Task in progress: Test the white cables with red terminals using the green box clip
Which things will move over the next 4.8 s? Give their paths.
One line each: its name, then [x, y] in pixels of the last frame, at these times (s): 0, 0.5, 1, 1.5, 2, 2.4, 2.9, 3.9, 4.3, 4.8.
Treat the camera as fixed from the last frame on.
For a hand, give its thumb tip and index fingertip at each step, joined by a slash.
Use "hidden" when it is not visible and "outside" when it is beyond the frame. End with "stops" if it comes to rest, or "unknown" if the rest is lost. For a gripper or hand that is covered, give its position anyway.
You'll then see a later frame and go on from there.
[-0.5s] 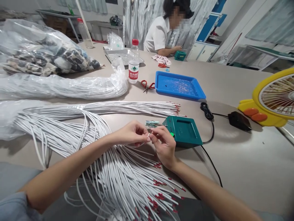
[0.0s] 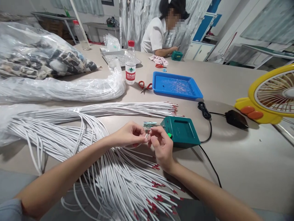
right hand: [152, 136]/[150, 132] [149, 133]/[149, 138] [152, 135]/[151, 129] [154, 136]/[147, 131] [151, 134]/[148, 133] [151, 134]/[152, 140] [149, 133]/[149, 138] [150, 135]/[149, 131] [151, 136]/[150, 134] [153, 135]/[152, 134]

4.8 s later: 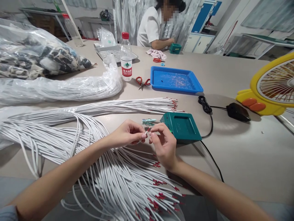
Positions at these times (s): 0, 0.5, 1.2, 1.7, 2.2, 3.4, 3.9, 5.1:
white cable with red terminal: [142, 137] [142, 137] [141, 135] [139, 131] [142, 135] [143, 136] [142, 135] [137, 137]
left hand: [149, 135]/[144, 142] [148, 135]/[142, 142] [147, 133]/[141, 141] [146, 127]/[144, 134] [149, 134]/[144, 140] [149, 134]/[145, 141] [149, 133]/[144, 139] [146, 132]/[142, 138]
right hand: [153, 133]/[151, 132] [152, 134]/[150, 131] [151, 135]/[146, 128] [152, 134]/[149, 126] [150, 130]/[150, 135] [151, 132]/[150, 136] [151, 128]/[147, 130] [151, 132]/[144, 129]

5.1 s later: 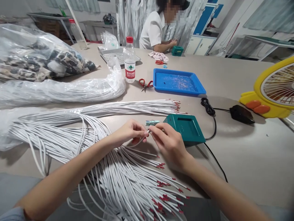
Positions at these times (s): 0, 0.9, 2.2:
white cable with red terminal: [142, 139] [146, 138] [136, 134]
left hand: [151, 133]/[146, 140] [144, 136]/[147, 137] [144, 129]/[147, 124]
right hand: [156, 134]/[149, 130] [151, 142]/[156, 144] [156, 127]/[159, 127]

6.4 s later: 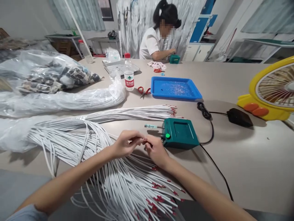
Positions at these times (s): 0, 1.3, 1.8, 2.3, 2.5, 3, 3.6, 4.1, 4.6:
white cable with red terminal: [142, 141] [137, 136] [136, 137] [135, 138] [135, 138] [135, 137] stops
left hand: [142, 139]/[144, 142] [142, 137]/[136, 138] [142, 138]/[135, 138] [141, 137]/[134, 138] [141, 137]/[135, 138] [140, 137]/[134, 137] [140, 135]/[139, 138] stops
right hand: [147, 143]/[142, 146] [141, 134]/[143, 126] [140, 135]/[140, 127] [140, 135]/[138, 131] [140, 135]/[139, 133] [140, 133]/[139, 130] [140, 131]/[140, 133] stops

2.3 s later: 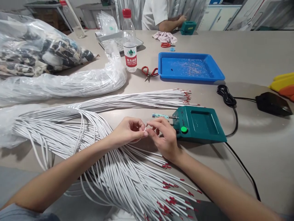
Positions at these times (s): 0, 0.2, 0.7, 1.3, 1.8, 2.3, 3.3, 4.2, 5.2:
white cable with red terminal: [142, 133] [142, 133] [142, 132] [143, 131] [143, 130] [143, 130] [143, 131] [141, 130] [143, 139]
left hand: [150, 133]/[141, 133] [150, 133]/[142, 133] [149, 133]/[140, 131] [149, 130]/[147, 133] [147, 128]/[145, 131] [148, 130]/[147, 132] [150, 131]/[145, 135] [148, 127]/[145, 133] [137, 135]/[144, 138]
right hand: [148, 130]/[146, 125] [148, 130]/[147, 127] [148, 127]/[147, 124] [149, 124]/[148, 127] [148, 126]/[150, 129] [149, 125]/[149, 128] [149, 128]/[147, 123] [154, 124]/[152, 122] [145, 144]/[149, 147]

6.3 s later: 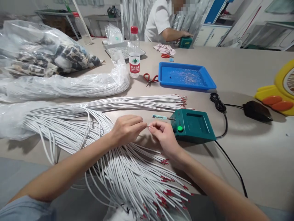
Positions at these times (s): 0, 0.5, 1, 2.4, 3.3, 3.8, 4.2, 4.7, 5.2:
white cable with red terminal: [146, 127] [139, 127] [137, 129] [137, 126] hidden hidden hidden hidden hidden
left hand: [144, 127]/[146, 128] [145, 123]/[146, 119] [143, 123]/[147, 117] [142, 123]/[144, 119] [152, 158]/[154, 159] [126, 110]/[125, 114] [114, 111]/[119, 113] [121, 111]/[126, 111] [139, 115]/[135, 120]
right hand: [148, 126]/[150, 132] [164, 115]/[160, 115] [164, 120]/[165, 116] [160, 111]/[160, 111] [146, 134]/[143, 140] [146, 130]/[144, 137] [146, 132]/[145, 138] [145, 133]/[143, 138] [146, 134]/[143, 140]

